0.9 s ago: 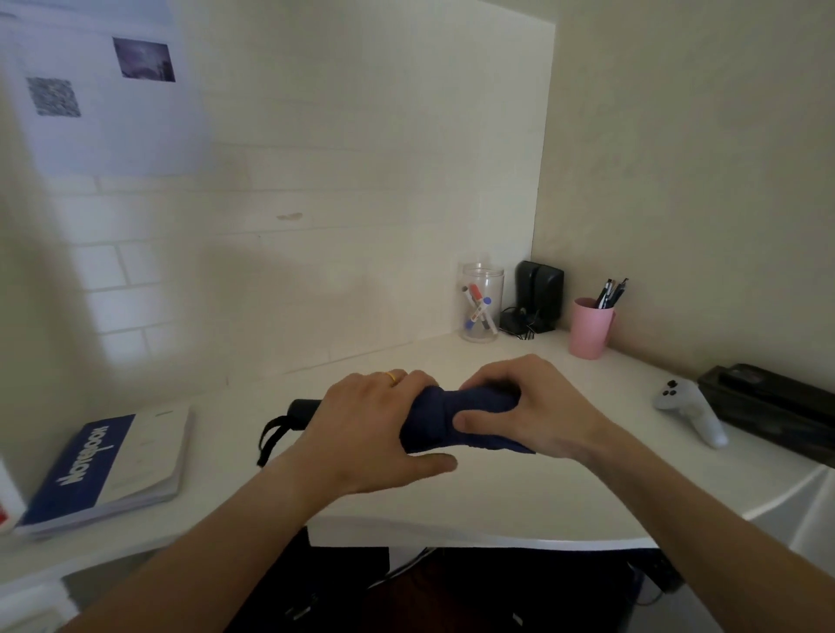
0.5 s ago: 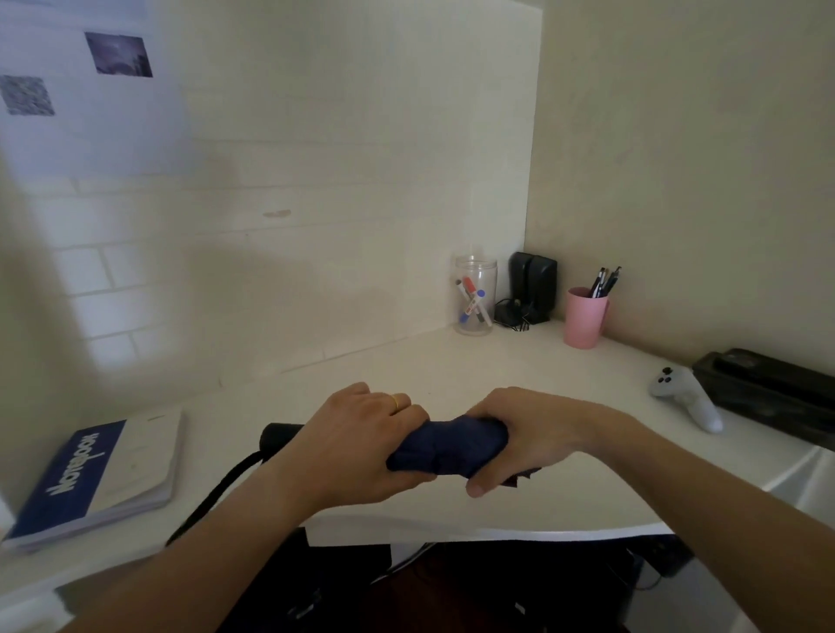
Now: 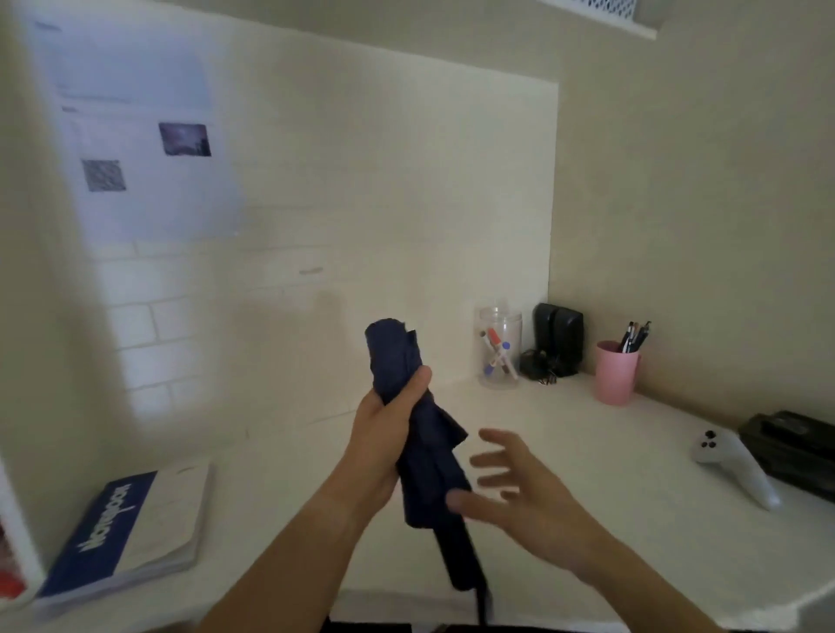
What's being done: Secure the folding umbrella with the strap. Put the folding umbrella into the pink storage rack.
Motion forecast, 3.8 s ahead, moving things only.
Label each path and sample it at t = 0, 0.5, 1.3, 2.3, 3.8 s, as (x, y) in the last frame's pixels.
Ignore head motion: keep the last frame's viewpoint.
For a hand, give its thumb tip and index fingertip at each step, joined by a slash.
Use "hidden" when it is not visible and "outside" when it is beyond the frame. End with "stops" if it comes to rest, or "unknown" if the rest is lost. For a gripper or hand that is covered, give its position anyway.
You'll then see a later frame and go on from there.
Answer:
navy blue folding umbrella: (423, 446) (404, 433) (418, 444) (488, 503) outside
left hand: (433, 371)/(430, 390) (382, 341)/(375, 364) (453, 408)/(465, 438) (422, 531)/(433, 482) outside
right hand: (444, 497)/(474, 434) (440, 515)/(456, 525) (501, 465)/(487, 481) (519, 513)/(510, 472) outside

